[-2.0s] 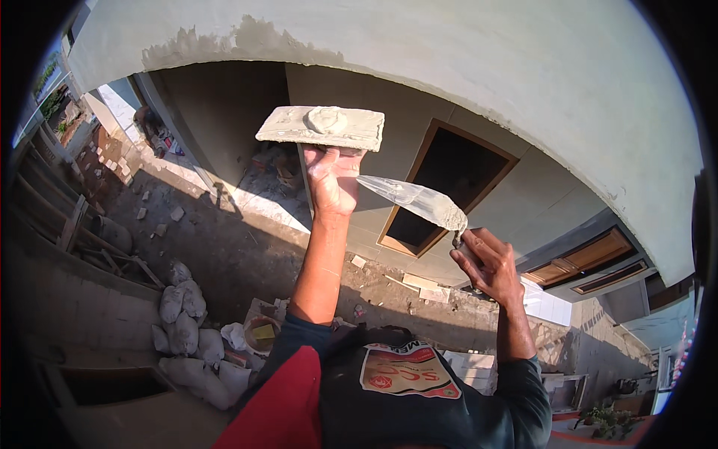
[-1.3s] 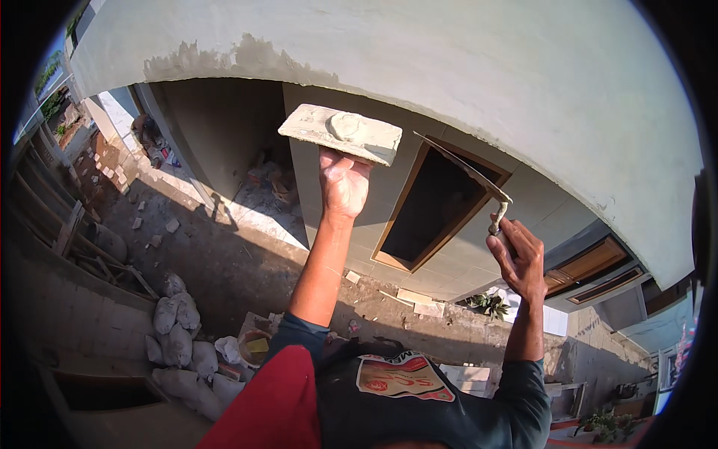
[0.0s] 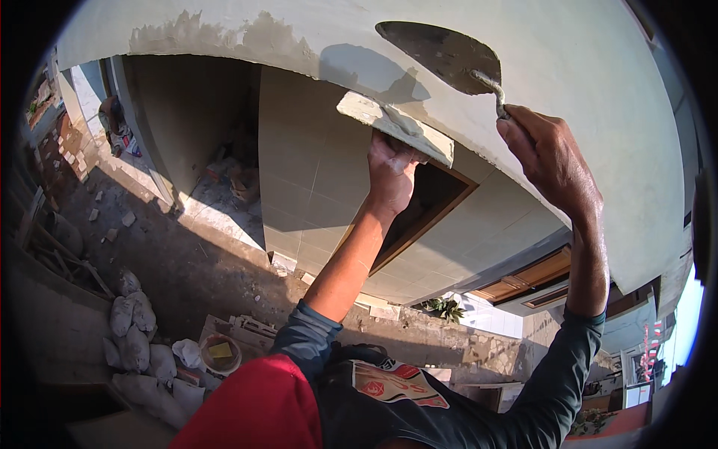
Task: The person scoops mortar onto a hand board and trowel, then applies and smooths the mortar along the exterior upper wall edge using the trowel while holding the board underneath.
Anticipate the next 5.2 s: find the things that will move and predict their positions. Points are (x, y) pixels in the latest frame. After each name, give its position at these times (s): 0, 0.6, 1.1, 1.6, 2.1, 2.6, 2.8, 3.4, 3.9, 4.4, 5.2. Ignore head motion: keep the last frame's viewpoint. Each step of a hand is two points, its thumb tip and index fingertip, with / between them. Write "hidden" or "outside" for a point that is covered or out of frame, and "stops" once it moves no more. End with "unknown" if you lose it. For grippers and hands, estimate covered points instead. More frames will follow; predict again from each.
rectangular mortar hand board: (396, 128) (407, 128) (417, 131) (390, 142) (288, 153) (210, 278) (204, 294) (196, 288) (372, 188) (453, 160) (461, 158)
pointed steel trowel with wooden handle: (458, 64) (408, 85) (383, 77) (443, 37) (381, 148) (407, 177) (377, 150) (251, 125) (515, 182) (517, 153) (510, 123)
left hand: (417, 137)/(400, 111) (430, 145)/(415, 111) (432, 157)/(424, 120) (403, 165)/(393, 128) (292, 177)/(282, 141) (214, 306)/(206, 271) (208, 321)/(197, 284) (198, 318)/(188, 277) (372, 216)/(369, 174) (469, 175)/(457, 142) (479, 170)/(468, 145)
right hand: (502, 123)/(511, 134) (469, 121)/(480, 127) (442, 107)/(455, 112) (498, 107)/(490, 108) (411, 210)/(408, 203) (416, 215)/(402, 220) (381, 190)/(368, 193) (278, 158)/(253, 169) (514, 243)/(509, 234) (554, 200)/(556, 197) (545, 166)/(551, 172)

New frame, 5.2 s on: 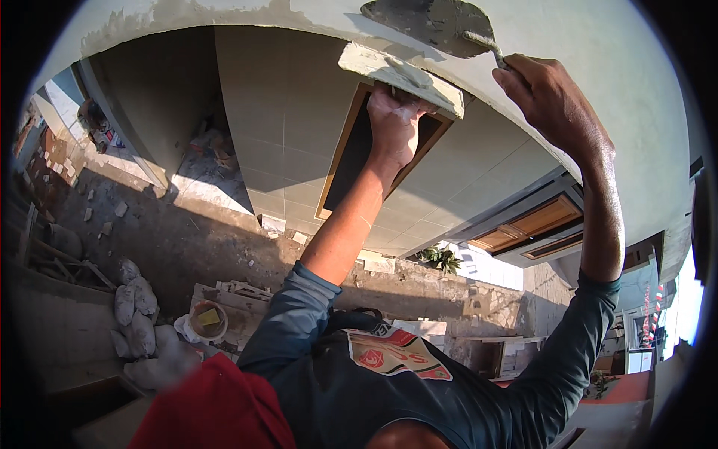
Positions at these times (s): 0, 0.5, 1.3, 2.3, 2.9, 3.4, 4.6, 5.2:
rectangular mortar hand board: (402, 79) (429, 86) (334, 225) (315, 261) (421, 109) (436, 93) (448, 94) (469, 104)
pointed steel trowel with wooden handle: (445, 27) (489, 34) (438, 151) (500, 95) (516, 71) (486, 72) (469, 62) (506, 75)
left hand: (424, 89)/(408, 64) (451, 99)/(438, 73) (339, 247)/(332, 218) (319, 281)/(308, 255) (434, 133)/(421, 99) (454, 112)/(442, 76) (466, 111)/(457, 81) (485, 124)/(476, 99)
right hand: (499, 72)/(513, 81) (534, 83)/(539, 92) (464, 198)/(451, 197) (498, 157)/(507, 150) (557, 147)/(556, 131) (541, 122)/(540, 121) (530, 104)/(535, 107) (557, 129)/(558, 129)

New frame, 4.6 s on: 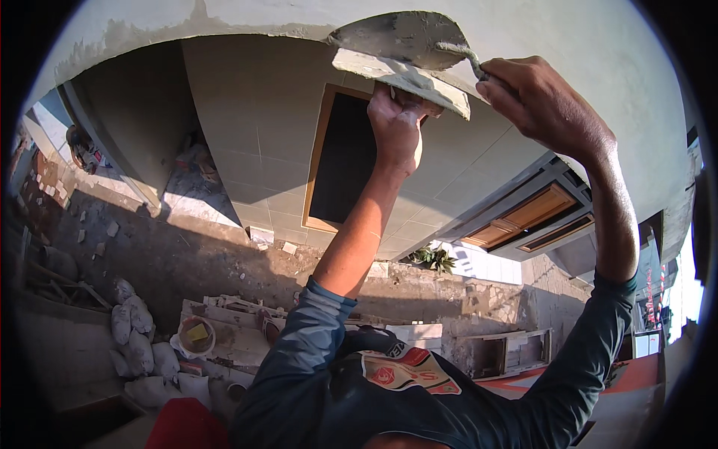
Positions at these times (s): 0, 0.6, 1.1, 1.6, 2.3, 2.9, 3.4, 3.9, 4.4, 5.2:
rectangular mortar hand board: (402, 81) (428, 90) (454, 103) (474, 118) (491, 128) (496, 132) (507, 187) (396, 224) (251, 199) (209, 268)
pointed steel trowel with wooden handle: (415, 40) (461, 50) (507, 56) (528, 70) (517, 105) (538, 105) (583, 186) (445, 206) (362, 195) (418, 99)
left hand: (424, 96)/(410, 66) (448, 109)/(436, 83) (471, 123)/(463, 97) (490, 134)/(479, 108) (507, 140)/(498, 120) (509, 145)/(502, 125) (501, 210)/(506, 182) (377, 230)/(394, 213) (224, 219)/(245, 194) (192, 287)/(202, 260)
right hand: (490, 76)/(498, 79) (527, 101)/(529, 103) (554, 122)/(551, 110) (565, 138)/(562, 126) (563, 151)/(561, 138) (572, 159)/(573, 149) (574, 237)/(584, 224) (474, 250)/(452, 255) (389, 241)/(381, 245) (386, 168)/(383, 153)

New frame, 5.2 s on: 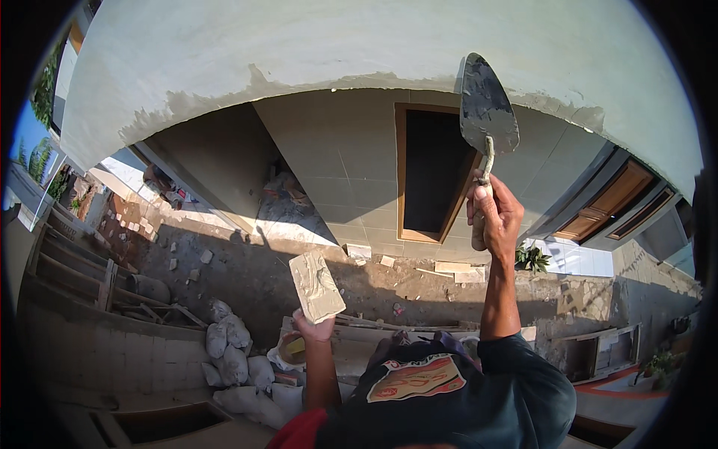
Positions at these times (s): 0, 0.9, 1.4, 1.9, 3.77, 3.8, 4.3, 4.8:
rectangular mortar hand board: (316, 286) (469, 157) (523, 164) (540, 173) (584, 141) (585, 141) (580, 136) (619, 163)
pointed steel trowel with wooden handle: (488, 116) (601, 146) (573, 203) (595, 154) (609, 127) (610, 125) (627, 126) (615, 123)
left hand: (300, 304)/(309, 279) (457, 172)/(466, 143) (523, 184)/(518, 151) (547, 196)/(533, 160) (598, 152)/(580, 126) (598, 152)/(580, 126) (596, 149)/(578, 123) (617, 180)/(608, 145)
right hand: (472, 186)/(467, 171) (592, 202)/(584, 188) (599, 231)/(605, 214) (607, 194)/(617, 177) (649, 168)/(646, 156) (650, 166)/(647, 154) (661, 169)/(658, 155) (652, 164)/(649, 152)

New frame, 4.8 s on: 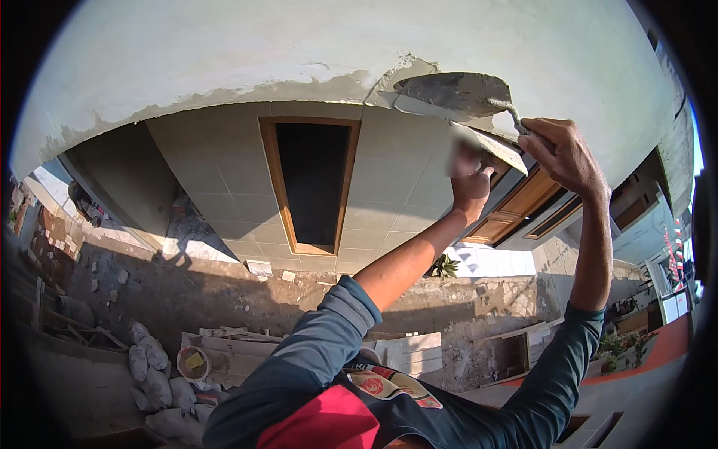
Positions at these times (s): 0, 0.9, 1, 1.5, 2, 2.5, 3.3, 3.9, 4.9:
rectangular mortar hand board: (490, 146) (405, 118) (413, 117) (339, 114) (340, 108) (473, 125) (336, 104) (290, 107) (333, 110)
pointed steel trowel with wooden handle: (466, 94) (423, 73) (402, 86) (396, 69) (362, 82) (530, 35) (498, 116) (331, 74) (363, 92)
left hand: (488, 166)/(473, 127) (422, 132)/(402, 108) (433, 134)/(412, 107) (364, 123)/(337, 100) (364, 115)/(337, 93) (480, 138)/(463, 107) (359, 114)/(349, 94) (312, 112)/(296, 95) (352, 116)/(343, 106)
right hand: (526, 134)/(525, 122) (492, 119)/(498, 117) (472, 123)/(484, 125) (466, 118)/(471, 108) (435, 112)/(445, 108) (545, 124)/(547, 106) (518, 193)/(523, 171) (401, 115)/(416, 110) (430, 131)/(439, 115)

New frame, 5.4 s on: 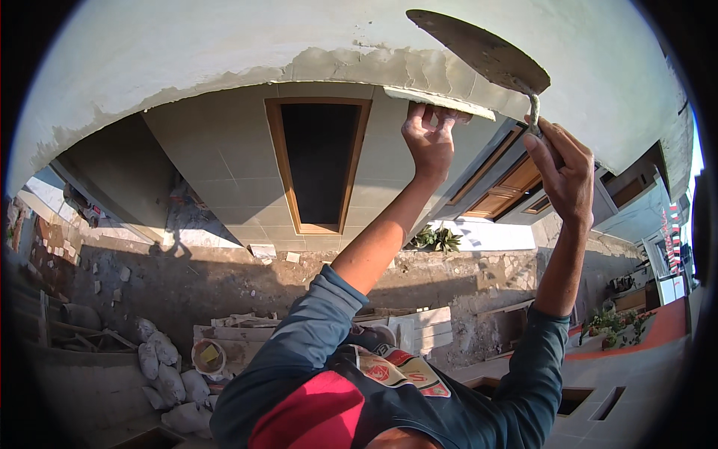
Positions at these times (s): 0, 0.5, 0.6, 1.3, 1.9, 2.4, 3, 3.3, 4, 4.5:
rectangular mortar hand board: (439, 102) (394, 245) (387, 257) (268, 269) (252, 275) (279, 286) (339, 230) (371, 191) (476, 127) (487, 120)
pointed steel trowel with wooden handle: (494, 58) (458, 231) (420, 244) (414, 329) (421, 348) (458, 325) (468, 209) (441, 220) (548, 121) (561, 95)
left hand: (451, 113)/(439, 95) (381, 246)/(397, 232) (366, 252)/(387, 244) (249, 285)/(270, 257) (241, 283)/(259, 268) (263, 291)/(287, 279) (321, 246)/(330, 223) (366, 224)/(367, 191) (490, 143)/(475, 115) (498, 136)/(484, 108)
right hand: (526, 137)/(532, 118) (478, 277)/(460, 276) (453, 278)/(435, 286) (419, 333)/(412, 337) (420, 359)/(413, 365) (447, 340)/(440, 342) (478, 251)/(469, 247) (473, 223)/(473, 208) (566, 180)/(569, 159) (587, 154)/(583, 144)

